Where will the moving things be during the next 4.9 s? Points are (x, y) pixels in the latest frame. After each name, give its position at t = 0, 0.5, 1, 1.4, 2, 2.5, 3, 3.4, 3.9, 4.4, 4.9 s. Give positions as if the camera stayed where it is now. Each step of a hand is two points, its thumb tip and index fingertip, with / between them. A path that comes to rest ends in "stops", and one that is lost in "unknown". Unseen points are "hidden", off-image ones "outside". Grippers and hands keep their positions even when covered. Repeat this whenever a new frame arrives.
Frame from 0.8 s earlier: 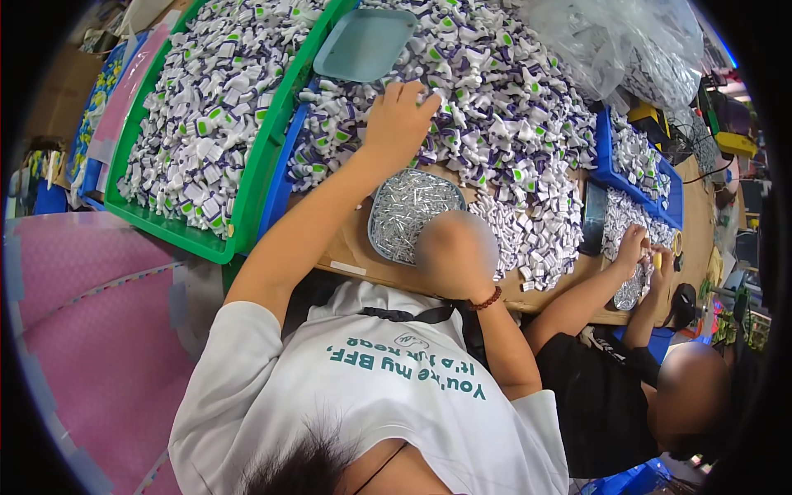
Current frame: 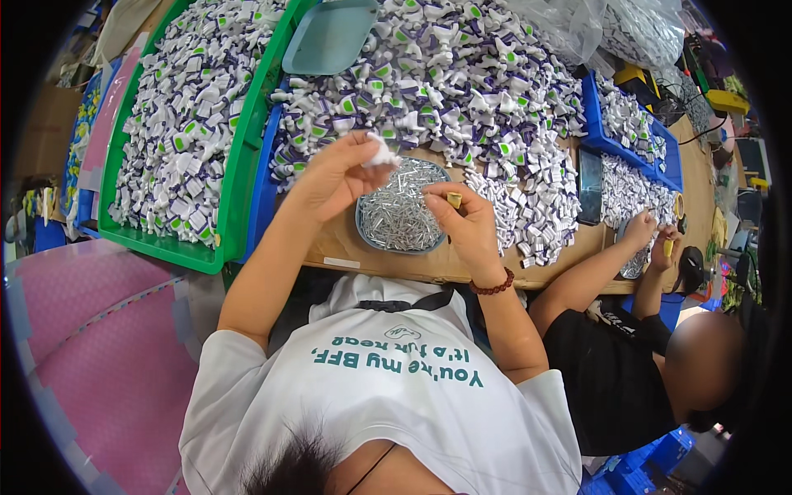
white and purple plastic toy body: (382, 152) (397, 187) (400, 194) (397, 197) (402, 205) (421, 214) (411, 200) (407, 201) (409, 206) (407, 207) (417, 215)
small yellow-handled tool: (454, 199) (446, 205) (441, 209) (453, 212) (466, 210) (476, 208) (455, 210) (456, 205) (458, 212) (449, 229) (452, 220)
left hand: (374, 145)/(383, 141) (392, 192)/(397, 178) (403, 203)/(404, 187) (402, 205)/(407, 189) (403, 211)/(408, 197) (423, 218)/(427, 210) (410, 205)/(416, 197) (404, 203)/(412, 197) (401, 203)/(414, 205) (401, 205)/(412, 199) (418, 232)/(427, 216)
right hand: (430, 205)/(426, 196) (422, 208)/(421, 199) (422, 210)/(422, 201) (424, 208)/(424, 200) (503, 219)/(501, 202) (451, 214)/(450, 208) (438, 216)/(436, 206) (432, 210)/(432, 201) (432, 216)/(428, 205) (438, 224)/(428, 211) (443, 218)/(436, 206)

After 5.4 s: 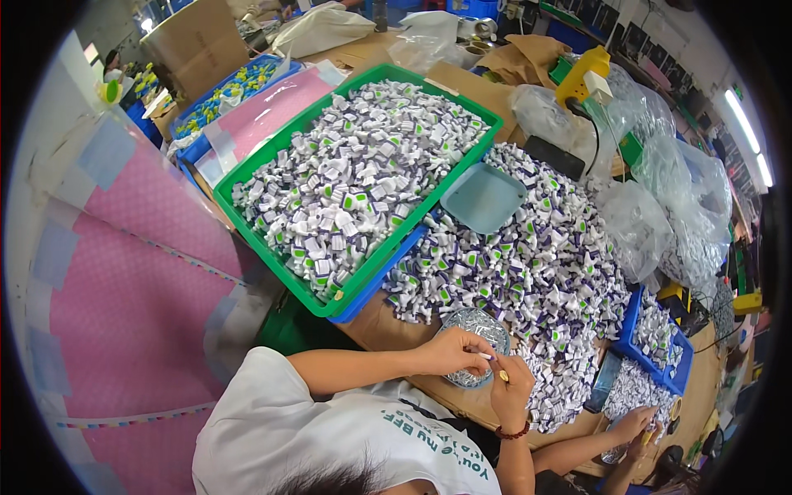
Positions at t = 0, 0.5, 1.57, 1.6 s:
small yellow-handled tool: (504, 375) (499, 375) (556, 354) (557, 354)
left hand: (485, 365)/(492, 360) (479, 363)/(486, 358) (477, 350)/(482, 341) (478, 352)/(484, 343)
right hand: (497, 366)/(498, 359) (492, 368)/(493, 362) (552, 361)/(558, 355) (552, 359)/(558, 354)

